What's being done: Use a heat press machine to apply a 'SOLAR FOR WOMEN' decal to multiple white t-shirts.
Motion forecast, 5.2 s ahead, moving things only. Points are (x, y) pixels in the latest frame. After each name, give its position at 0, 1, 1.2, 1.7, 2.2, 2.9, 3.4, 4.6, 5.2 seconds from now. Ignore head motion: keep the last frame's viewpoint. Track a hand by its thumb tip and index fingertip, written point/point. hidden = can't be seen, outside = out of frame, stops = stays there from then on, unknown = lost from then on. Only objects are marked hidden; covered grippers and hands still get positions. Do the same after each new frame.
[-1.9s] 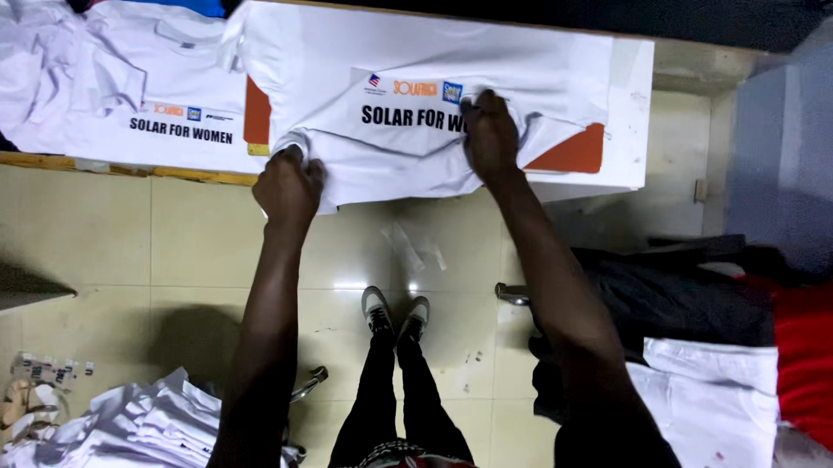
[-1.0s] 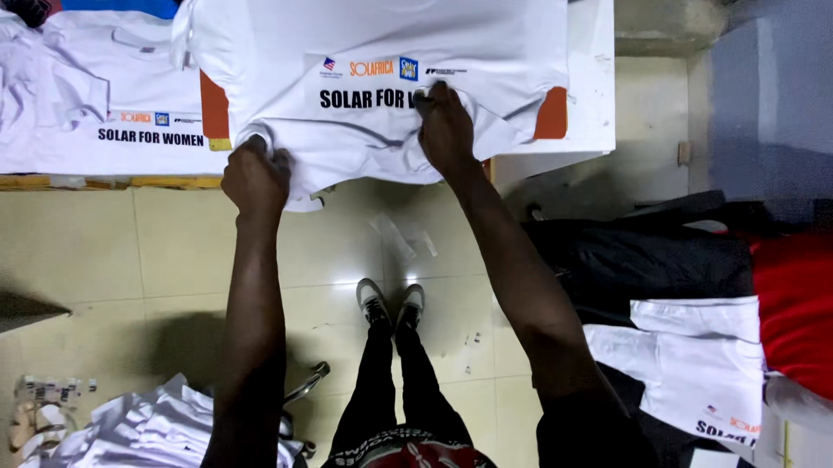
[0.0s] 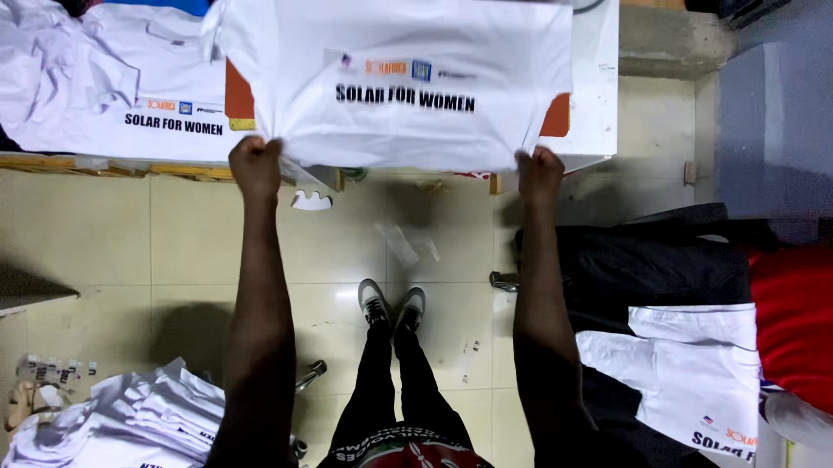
white t-shirt with SOLAR FOR WOMEN print: (404, 81) (277, 257) (201, 289) (32, 259) outside outside (182, 97) (140, 77) (140, 77)
plain white t-shirt: (33, 58) (33, 58) (33, 58) (33, 58) (33, 58) (33, 58) (33, 58) (33, 58) (97, 78)
left hand: (278, 143)/(270, 150) (59, 295)/(56, 293) outside outside outside outside (99, 138)/(93, 145) (2, 99)/outside outside
right hand: (521, 154)/(530, 163) (498, 212)/(516, 194) (410, 193)/(419, 184) (266, 210)/(262, 203) (211, 148)/(211, 137) (152, 27)/(147, 24) (275, 164)/(270, 162) (64, 102)/(60, 91) outside

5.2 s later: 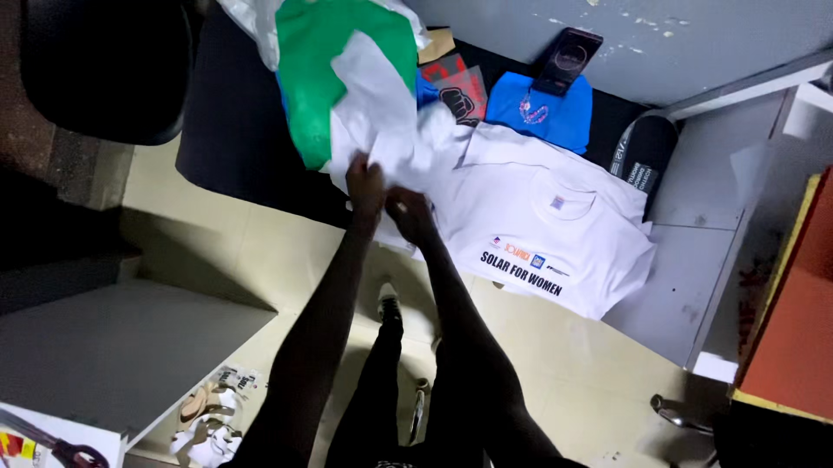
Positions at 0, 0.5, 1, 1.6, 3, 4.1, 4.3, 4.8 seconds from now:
plain white t-shirt: (384, 137) (447, 211) (571, 288) (684, 376) outside outside outside outside
orange heat press lower platen: (800, 312) (800, 312) (800, 312) (800, 312) (800, 312) outside outside outside
left hand: (375, 161)/(367, 150) (426, 241)/(428, 206) (516, 273)/(541, 257) (636, 351)/(641, 333) outside (748, 376)/(742, 401) (761, 372)/(732, 388) (731, 423)/(721, 452)
right hand: (383, 202)/(384, 199) (486, 229)/(484, 206) (607, 309)/(606, 304) (749, 391)/(739, 393) outside outside outside outside

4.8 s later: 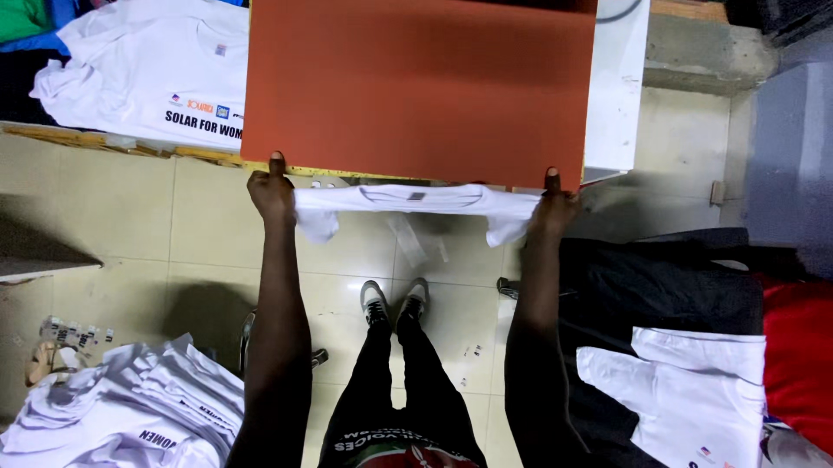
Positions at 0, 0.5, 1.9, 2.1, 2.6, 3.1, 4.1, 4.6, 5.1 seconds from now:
plain white t-shirt: (416, 202) (417, 222) (414, 238) (406, 214) (403, 181) (418, 110) (423, 114) (421, 114) (420, 91)
orange heat press lower platen: (419, 81) (418, 93) (414, 81) (414, 81) (414, 81) (414, 81) (414, 81) (414, 88) (415, 49)
left hand: (280, 155)/(273, 183) (287, 170)/(282, 198) (165, 218)/(177, 191) (168, 198)/(167, 161) (184, 149)/(175, 127) (306, 92)/(273, 44) (305, 156)/(300, 162) (290, 162)/(260, 158) (280, 112)/(253, 108)
right hand: (555, 172)/(561, 179) (550, 188)/(555, 212) (633, 260)/(675, 260) (676, 232)/(676, 243) (611, 193)/(592, 203) (539, 122)/(576, 85) (568, 153)/(570, 172) (543, 183)/(563, 185) (552, 134)/(574, 143)

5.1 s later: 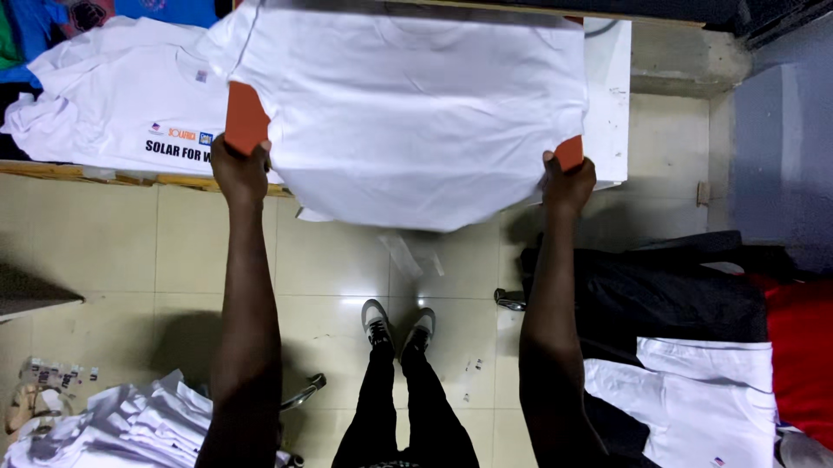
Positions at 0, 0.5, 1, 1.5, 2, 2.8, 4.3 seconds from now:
plain white t-shirt: (410, 110) (415, 96) (414, 106) (414, 178) stops
black heat press upper platen with lever handle: (508, 7) (508, 7) (508, 7) (508, 7) (508, 7) outside (412, 30)
left hand: (266, 139)/(237, 135) (288, 173)/(253, 163) (283, 181)/(276, 178) (295, 163)/(289, 138) (309, 176)/(298, 151) unknown
right hand: (547, 149)/(569, 157) (551, 172)/(593, 156) (545, 172)/(587, 153) (525, 135)/(546, 118) (513, 144)/(529, 133) unknown

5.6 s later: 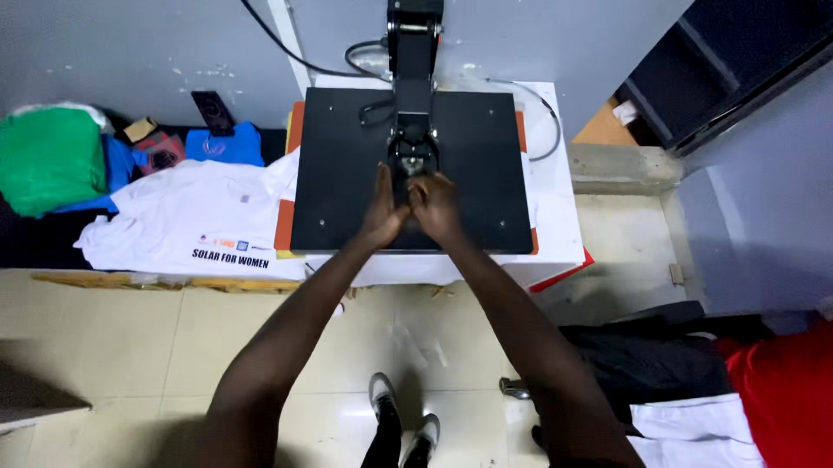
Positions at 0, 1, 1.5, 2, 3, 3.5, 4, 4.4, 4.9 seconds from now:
black heat press upper platen with lever handle: (411, 169) (409, 172) (414, 162) (418, 153) (415, 114) (434, 127) stops
left hand: (413, 204)/(387, 162) (416, 125)/(406, 145) (421, 117)/(411, 121) outside outside (421, 149)/(426, 104) (391, 269)/(390, 224) (366, 270)/(365, 229) (345, 284)/(342, 244)
right hand: (414, 187)/(411, 179) (424, 132)/(418, 149) (394, 170)/(421, 142) outside outside (420, 128)/(420, 108) (424, 264)/(429, 222) (410, 263)/(414, 223) (378, 266)/(388, 228)

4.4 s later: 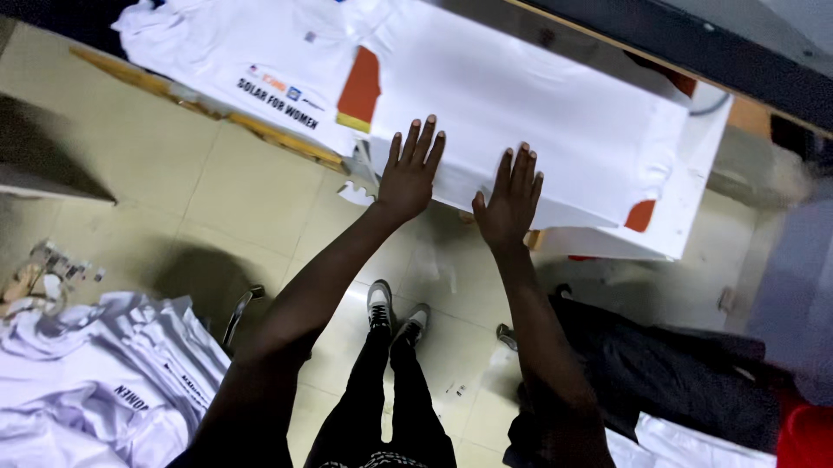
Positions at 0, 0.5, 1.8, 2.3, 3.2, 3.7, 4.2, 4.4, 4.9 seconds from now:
clear SOLAR FOR WOMEN decal sheet: hidden hidden hidden (337, 165) (357, 166) (501, 152) (511, 144) stops
left hand: (425, 184)/(445, 136) (397, 191)/(411, 143) (333, 129)/(329, 125) (335, 153)/(336, 154) (345, 130)/(345, 129) (452, 141)/(434, 124) (458, 142)/(448, 118) (455, 143)/(450, 131) (459, 140)/(452, 129)
right hand: (479, 195)/(506, 150) (442, 185)/(472, 144) (364, 147)/(362, 152) (348, 158)/(347, 163) (395, 196)/(398, 178) (558, 154)/(555, 149) (571, 172)/(575, 170) (569, 190)/(567, 181) (574, 179)/(574, 173)

